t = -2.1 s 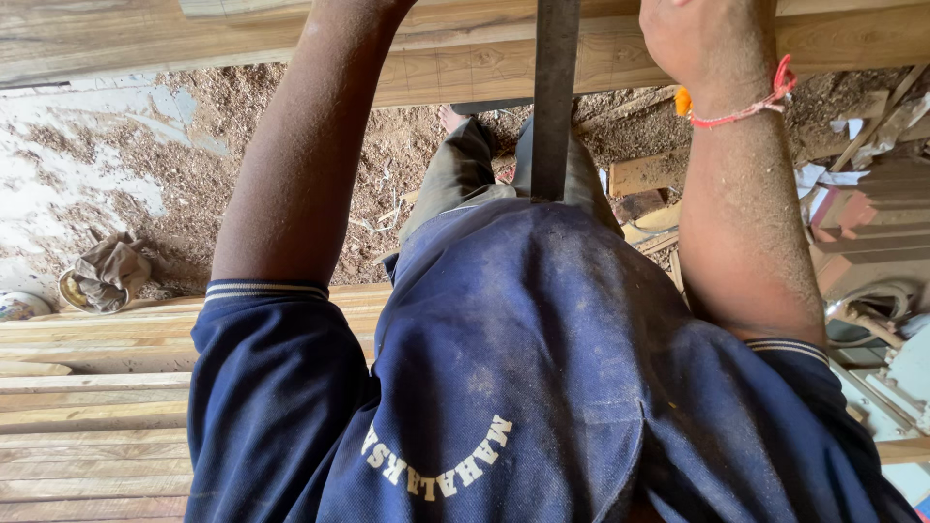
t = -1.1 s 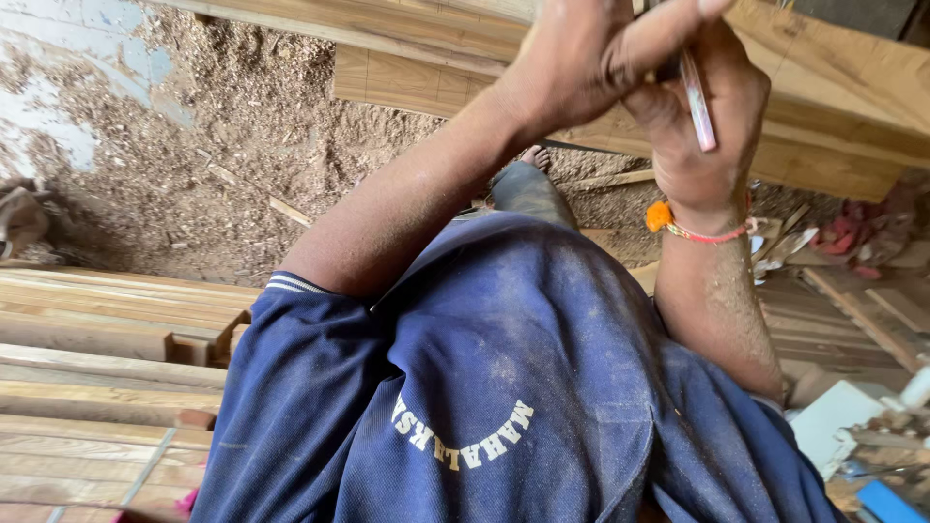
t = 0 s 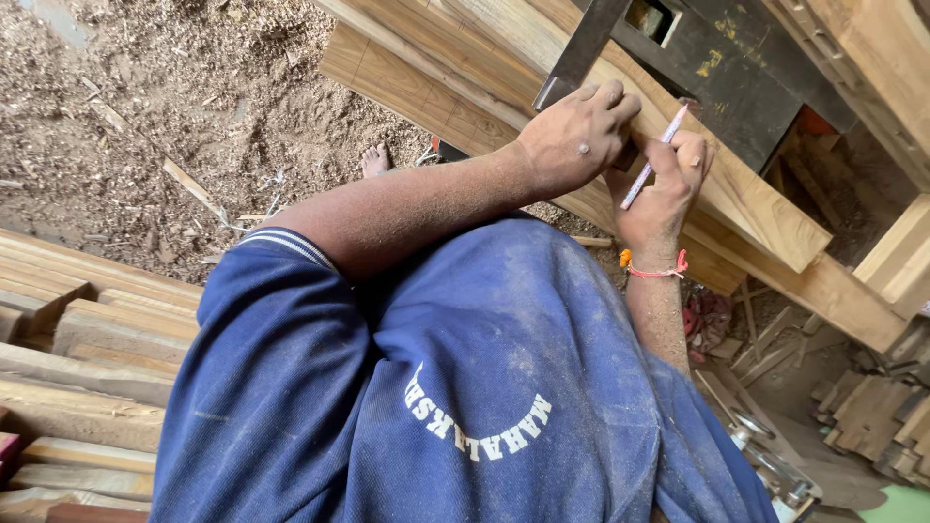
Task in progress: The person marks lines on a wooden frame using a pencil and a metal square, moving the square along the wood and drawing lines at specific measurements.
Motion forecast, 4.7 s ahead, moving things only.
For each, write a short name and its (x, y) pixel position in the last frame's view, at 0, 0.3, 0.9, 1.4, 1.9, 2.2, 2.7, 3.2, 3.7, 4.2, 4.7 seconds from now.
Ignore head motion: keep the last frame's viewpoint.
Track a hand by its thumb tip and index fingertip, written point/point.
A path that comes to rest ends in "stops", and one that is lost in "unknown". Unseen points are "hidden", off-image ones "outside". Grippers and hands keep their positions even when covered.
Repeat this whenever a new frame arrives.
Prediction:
metal try square with dark handle: (575, 61) (580, 57) (577, 62) (575, 58) (569, 64) (577, 52) (564, 72) (579, 43) (579, 43) (555, 26) (548, 19)
white and pink pencil: (654, 157) (663, 151) (662, 148) (688, 106) (572, 24) outside (570, 21) (667, 7) (651, 140) (633, 123) (632, 117)
left hand: (617, 156)/(602, 144) (613, 155)/(600, 146) (609, 155)/(602, 138) (615, 147)/(605, 131) (604, 140)/(619, 114) (605, 140)/(605, 124) (601, 140)/(600, 140) (610, 144)/(599, 135) (613, 142)/(617, 110) (601, 119)/(605, 93) (603, 117)/(602, 97)
right hand: (611, 162)/(640, 147) (617, 161)/(644, 134) (621, 152)/(641, 134) (663, 103)/(659, 79) (566, 7)/(578, 23) outside (550, 34)/(563, 36) outside (606, 148)/(640, 120) (592, 140)/(620, 109) (580, 132)/(614, 108)

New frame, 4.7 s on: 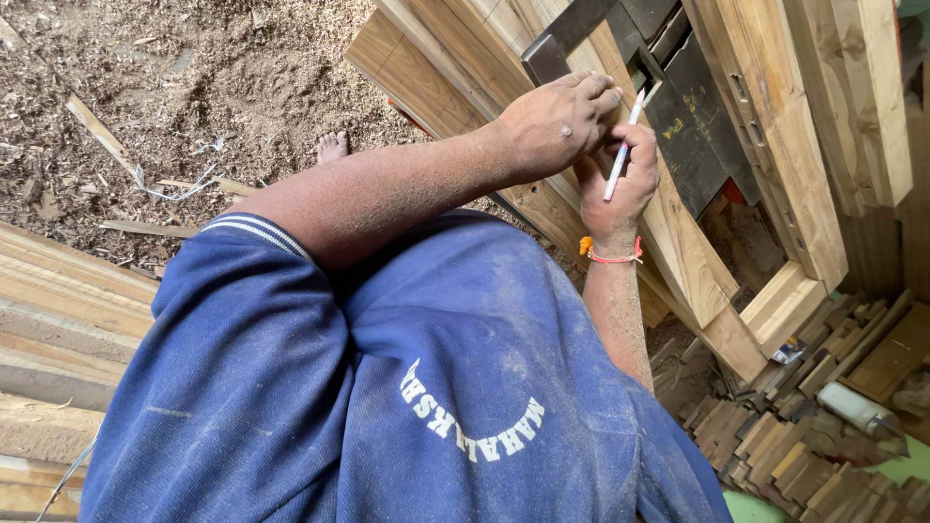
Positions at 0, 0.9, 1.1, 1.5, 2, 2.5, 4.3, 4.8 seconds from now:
metal try square with dark handle: (567, 32) (571, 26) (573, 24) (582, 29) (586, 27) (589, 23) hidden hidden
white and pink pencil: (625, 145) (627, 143) (679, 116) outside outside outside hidden hidden
wooden plank with curved edge: (636, 145) (613, 136) (613, 136) (613, 136) (613, 136) (613, 136) (665, 140) (653, 119)
left hand: (596, 139)/(597, 120) (599, 141)/(605, 120) (604, 135)/(603, 115) (611, 135)/(605, 123) (608, 134)/(604, 120) (607, 137)/(600, 126) (634, 107)/(686, 97) unknown
right hand: (574, 149)/(611, 133) (588, 146)/(617, 132) (663, 107)/(661, 87) outside outside outside unknown

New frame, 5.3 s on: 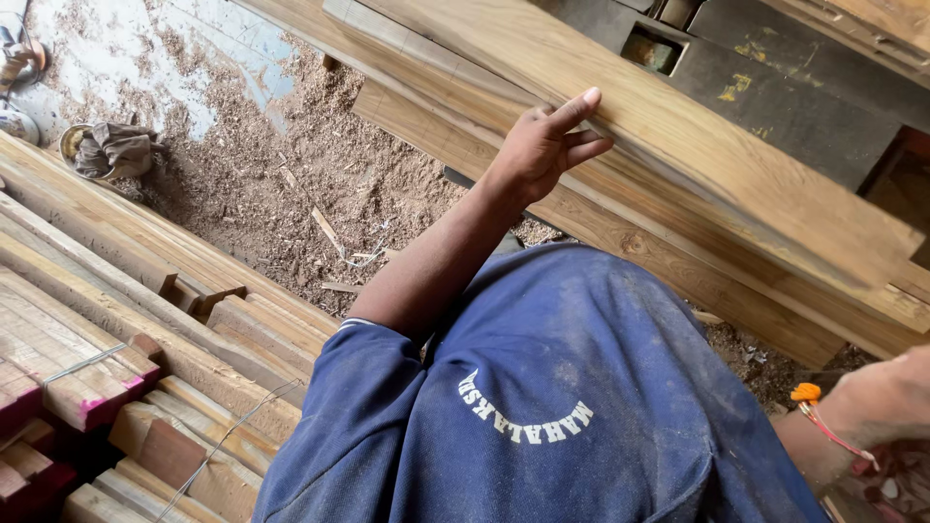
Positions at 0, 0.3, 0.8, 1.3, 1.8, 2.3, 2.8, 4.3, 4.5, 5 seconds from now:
metal try square with dark handle: hidden hidden hidden (901, 337) (652, 245) (586, 170) (445, 57) (441, 58) (440, 58) (408, 67)
white and pink pencil: hidden (906, 378) (888, 383) (849, 367) (710, 287) (826, 254) (798, 229) (843, 213) (771, 186) (734, 164)
wooden plank with curved edge: (639, 109) (609, 107) (610, 115) (586, 113) (670, 131) stops
left hand: (586, 96)/(599, 108) (575, 100)/(587, 112) (573, 93)/(585, 117) (555, 108)/(547, 141) (669, 231)/(710, 162) (552, 139)/(544, 119) (477, 103)/(484, 112) (475, 93)/(478, 102) (477, 91)/(481, 100) (447, 93)/(455, 101)
right hand: outside/(919, 354) (910, 339)/(893, 343) (892, 340)/(875, 339) (836, 330)/(841, 330) (661, 302)/(678, 270) (827, 224)/(795, 226) (774, 215)/(763, 212) (807, 201)/(796, 195) (741, 176)/(732, 166) (711, 153)/(691, 150)

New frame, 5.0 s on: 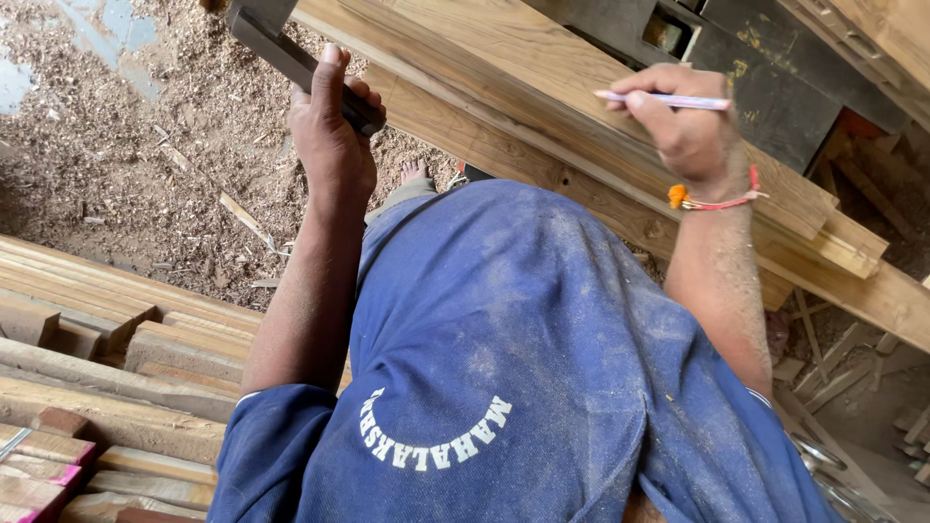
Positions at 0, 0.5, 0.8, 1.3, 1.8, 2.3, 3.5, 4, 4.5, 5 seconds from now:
metal try square with dark handle: (269, 26) (255, 41) (260, 40) (273, 42) (510, 16) (629, 42) outside (481, 1) (480, 3) (479, 13)
white and pink pencil: (663, 100) (550, 38) (515, 5) (553, 64) (601, 138) (663, 195) (575, 72) (579, 73) (575, 36) outside
left hand: (328, 55)/(343, 61) (312, 63)/(329, 66) (316, 72)/(334, 77) (382, 72)/(406, 47) (598, 71)/(579, 88) (675, 186)/(678, 54) (530, 85)/(529, 54) (529, 95)/(531, 66) (528, 89)/(528, 65) (530, 89)/(534, 70)
right hand: (638, 91)/(617, 89) (538, 45)/(520, 29) (498, 6)/(483, 18) (524, 65)/(515, 40) (578, 147)/(547, 104) (587, 177)/(588, 137) (527, 102)/(548, 65) (538, 103)/(552, 67) (554, 59)/(551, 25) outside

